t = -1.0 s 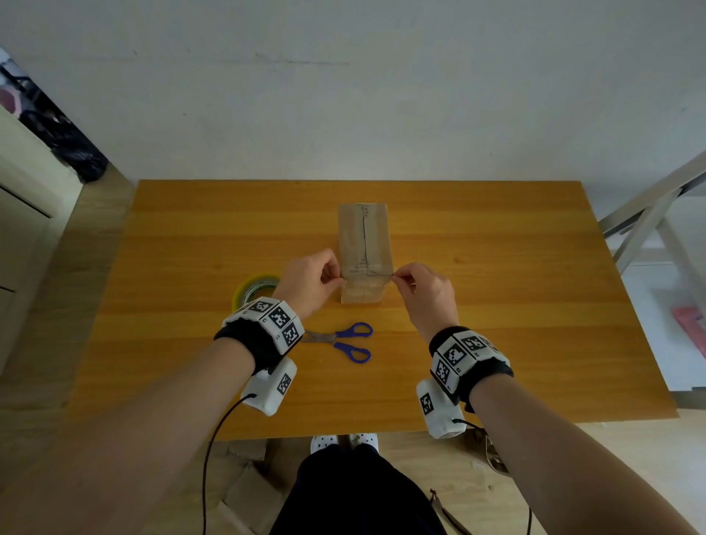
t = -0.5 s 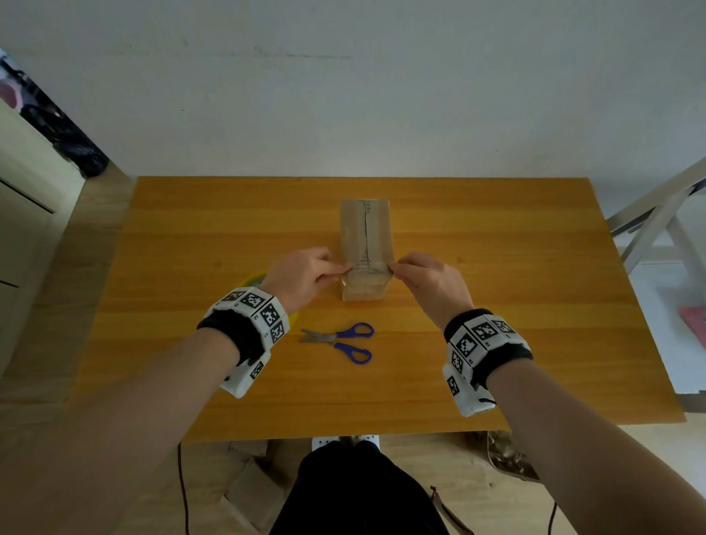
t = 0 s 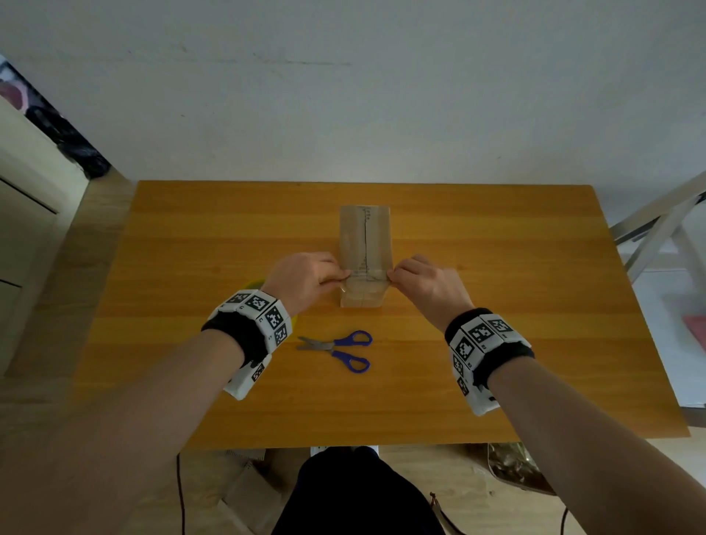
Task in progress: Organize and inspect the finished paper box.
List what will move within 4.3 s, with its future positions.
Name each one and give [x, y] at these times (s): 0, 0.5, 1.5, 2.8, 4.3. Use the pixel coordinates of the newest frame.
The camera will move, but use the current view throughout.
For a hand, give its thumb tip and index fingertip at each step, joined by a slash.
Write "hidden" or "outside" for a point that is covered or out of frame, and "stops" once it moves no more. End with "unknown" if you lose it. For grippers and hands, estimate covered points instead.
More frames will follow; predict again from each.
left hand: [344, 283]/[347, 276] [319, 294]/[333, 267] [355, 282]/[361, 248] [343, 286]/[341, 251] [372, 281]/[372, 271]
right hand: [397, 288]/[394, 282] [415, 290]/[409, 273] [387, 281]/[382, 251] [390, 289]/[389, 257] [381, 282]/[376, 266]

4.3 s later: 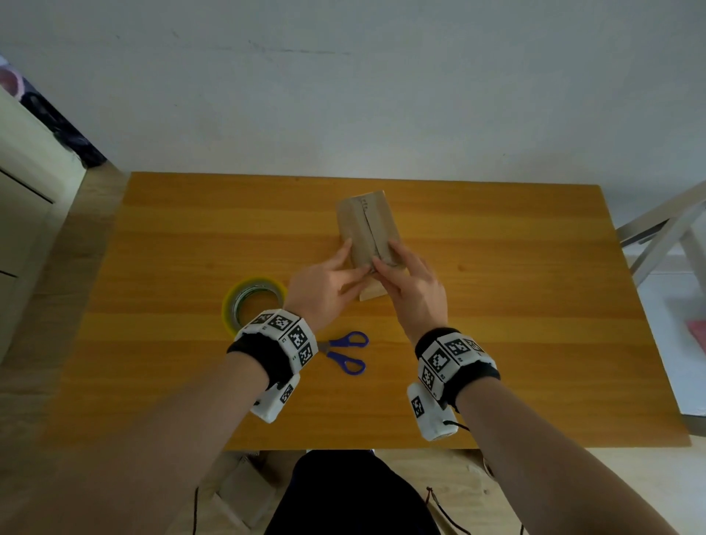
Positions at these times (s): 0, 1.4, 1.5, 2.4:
small brown cardboard box: [368, 242] [358, 247] [348, 246] [354, 215]
left hand: [369, 282]/[370, 272] [340, 239]/[310, 234] [317, 229]/[297, 230] [293, 207]/[301, 215]
right hand: [379, 283]/[374, 267] [383, 255]/[356, 229] [403, 240]/[388, 213] [422, 208]/[399, 209]

